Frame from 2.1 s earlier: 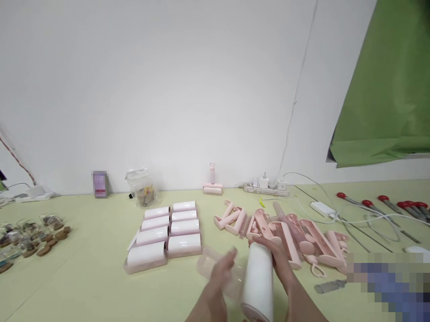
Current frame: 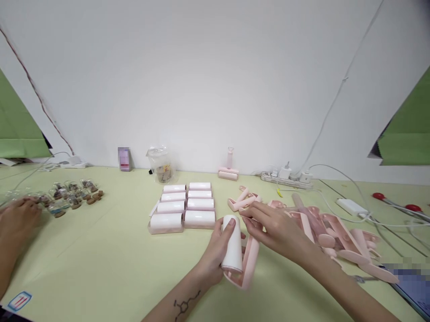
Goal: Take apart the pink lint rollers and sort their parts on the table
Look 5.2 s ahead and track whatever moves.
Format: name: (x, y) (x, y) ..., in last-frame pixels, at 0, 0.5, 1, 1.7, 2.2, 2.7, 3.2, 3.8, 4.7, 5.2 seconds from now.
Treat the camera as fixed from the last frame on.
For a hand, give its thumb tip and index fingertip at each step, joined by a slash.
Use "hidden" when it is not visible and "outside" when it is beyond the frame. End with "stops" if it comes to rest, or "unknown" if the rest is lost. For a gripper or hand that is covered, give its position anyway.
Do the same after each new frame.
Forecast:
white lint roll: (232, 243) (238, 254) (226, 255) (221, 253) (222, 258) (231, 233) (244, 252) (244, 256) (248, 262) (248, 263)
pink roller frame: (251, 262) (253, 270) (238, 267) (233, 265) (235, 269) (244, 227) (242, 237) (240, 243) (248, 250) (248, 250)
translucent pink roller cover: (237, 244) (237, 244) (237, 244) (237, 244) (237, 244) (237, 244) (245, 262) (246, 265) (251, 266) (250, 268)
left hand: (235, 218)/(236, 221) (261, 258)/(246, 230) (240, 280)/(243, 244) (229, 281)/(234, 244) (227, 281)/(237, 247) (240, 238)/(227, 208) (240, 269)/(228, 229) (237, 271)/(230, 242) (237, 263)/(238, 245) (239, 265)/(239, 246)
right hand: (247, 219)/(243, 221) (251, 223)/(248, 225) (258, 252)/(252, 251) (254, 255)/(247, 254) (249, 258)/(241, 246) (245, 231)/(237, 213) (253, 242)/(242, 231) (251, 252)/(245, 247) (313, 208)/(313, 215) (263, 205)/(259, 203)

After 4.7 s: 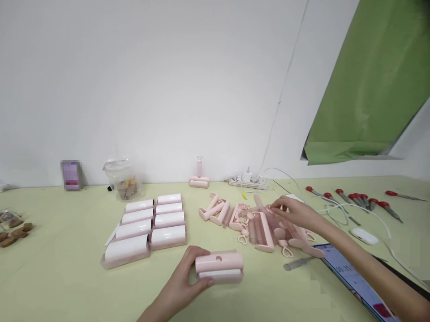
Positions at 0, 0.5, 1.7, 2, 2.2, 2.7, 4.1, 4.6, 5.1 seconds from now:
white lint roll: (220, 275) (220, 275) (222, 276) (221, 276) (221, 277) (222, 277) (222, 278) (230, 279) (228, 293)
pink roller frame: (219, 261) (219, 261) (221, 263) (221, 262) (221, 263) (221, 264) (218, 266) (221, 270) (221, 288)
translucent pink roller cover: (221, 279) (221, 281) (221, 283) (221, 283) (221, 284) (222, 283) (222, 283) (231, 284) (231, 295)
translucent pink handle tube: hidden hidden (247, 205) (243, 203) (245, 197) (231, 255) hidden (221, 261) (218, 256)
left hand: (209, 279)/(209, 258) (211, 281)/(210, 259) (209, 268)/(208, 258) (209, 269)/(209, 259) (208, 269)/(208, 259) (209, 269)/(209, 258) (209, 268)/(209, 256) (215, 283)/(208, 274) (220, 311)/(212, 268)
right hand: (268, 208)/(269, 214) (230, 212)/(227, 210) (246, 209)/(243, 206) (244, 210)/(242, 206) (247, 201)/(244, 198) (242, 254)/(237, 258) unknown

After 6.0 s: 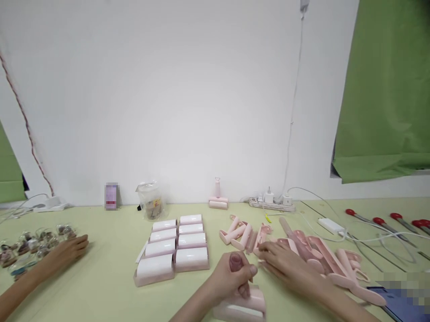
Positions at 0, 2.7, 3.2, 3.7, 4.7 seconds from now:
white lint roll: (241, 312) (219, 216) (217, 209) stops
pink roller frame: (246, 299) (219, 208) (217, 204) stops
translucent pink roller cover: (239, 318) (218, 220) (217, 212) stops
translucent pink handle tube: (237, 268) (219, 193) stops
pink heart-loop handle cap: (262, 255) (218, 178) (216, 183) stops
white lint roll: (191, 257) (191, 257) (191, 257) (200, 267) (253, 260)
translucent pink roller cover: (191, 266) (191, 266) (191, 266) (200, 278) (240, 253)
left hand: (259, 265)/(250, 273) (175, 263)/(181, 250) unknown
right hand: (264, 258)/(260, 263) (217, 180)/(216, 183) (210, 192)/(210, 187) (207, 274)/(203, 258) (255, 247)/(241, 255)

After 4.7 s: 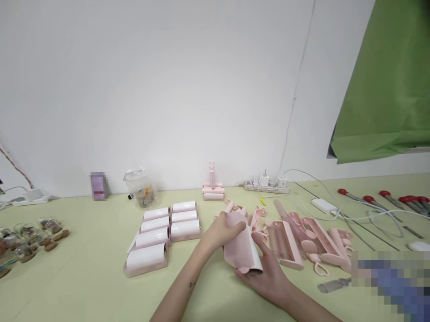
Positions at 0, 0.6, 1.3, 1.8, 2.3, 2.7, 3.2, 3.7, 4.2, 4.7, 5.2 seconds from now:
white lint roll: (249, 248) (251, 261) (246, 271) (249, 282) (248, 300) (240, 295) (224, 270) (233, 287) (217, 291) (205, 274) (210, 282)
translucent pink roller cover: (236, 241) (226, 248) (227, 251) stops
pink roller frame: hidden hidden hidden hidden hidden hidden (227, 211) (227, 211) (227, 211) (218, 199) (223, 289)
round pink roll end cap: hidden (264, 295) (237, 272) (219, 257) (225, 266) (218, 263) (215, 273) (233, 313) (218, 311) (205, 308) hidden
round pink roll end cap: hidden (244, 274) (235, 280) (243, 297) (240, 321) (229, 312) (235, 268) hidden hidden hidden hidden
left hand: (242, 223)/(231, 216) (223, 258)/(212, 233) unknown
right hand: (251, 233)/(236, 241) (259, 255)/(239, 259) (245, 261)/(230, 257) (243, 265)/(229, 275) (239, 285)/(228, 302) (238, 266)/(230, 308) (245, 255)/(227, 250) (247, 321)/(230, 249) (221, 294)/(209, 245) (222, 195)/(219, 195) (227, 282)/(224, 292)

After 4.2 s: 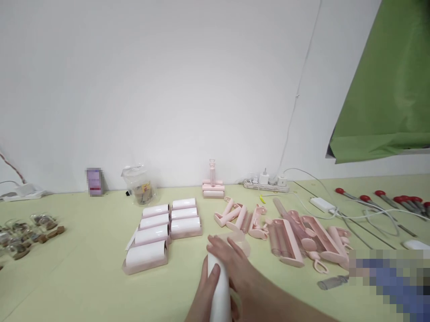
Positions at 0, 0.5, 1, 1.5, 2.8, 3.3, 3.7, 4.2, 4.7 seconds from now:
white lint roll: (220, 288) (207, 271) (212, 279) (217, 287) (228, 296) (228, 297) (228, 297) (229, 298) (228, 287)
pink roller frame: (227, 208) (218, 196) (225, 287) (234, 299) (244, 311) (246, 308) (248, 306) (251, 303) (243, 287)
round pink roll end cap: (220, 308) (206, 305) hidden hidden hidden hidden hidden hidden hidden
right hand: (223, 291)/(211, 242) (222, 193)/(220, 192) (229, 280)/(226, 289) (225, 287)/(224, 288) (252, 296)/(247, 292) unknown

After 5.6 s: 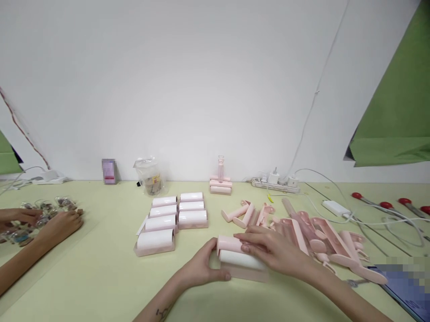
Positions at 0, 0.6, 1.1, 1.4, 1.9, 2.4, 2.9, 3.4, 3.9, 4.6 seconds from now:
white lint roll: (242, 259) (244, 269) (246, 272) (245, 272) (246, 273) (246, 274) (253, 287) (249, 289) (254, 296) (251, 292)
translucent pink roller cover: (245, 272) (245, 275) (246, 279) (246, 280) (247, 280) (246, 281) (257, 291) (249, 296) (254, 305) (251, 298)
pink roller frame: (236, 245) (244, 256) (246, 259) (245, 259) (246, 260) (245, 262) (244, 280) (247, 274) (254, 283) (256, 279)
translucent pink handle tube: (254, 217) (254, 217) (253, 222) (275, 220) (254, 244) (244, 253) (248, 266) (250, 256) (255, 257) (252, 248)
pink heart-loop handle cap: hidden hidden hidden (267, 232) (267, 232) (267, 232) (267, 232) (267, 232) (270, 231) (258, 229)
left hand: (232, 280)/(230, 243) (230, 283)/(229, 246) (231, 289)/(232, 250) (231, 287)/(231, 250) (231, 288)/(232, 250) (231, 286)/(230, 254) outside/(229, 286) (232, 304)/(227, 274) (275, 270)/(256, 232) (272, 256)/(258, 260)
right hand: (245, 244)/(235, 241) (259, 212)/(252, 215) (252, 223)/(251, 224) (268, 197)/(265, 210) (261, 250)/(248, 246) (249, 259)/(257, 262) (251, 268)/(262, 268) (252, 216)/(251, 219) (266, 218)/(265, 214) (249, 235)/(251, 235)

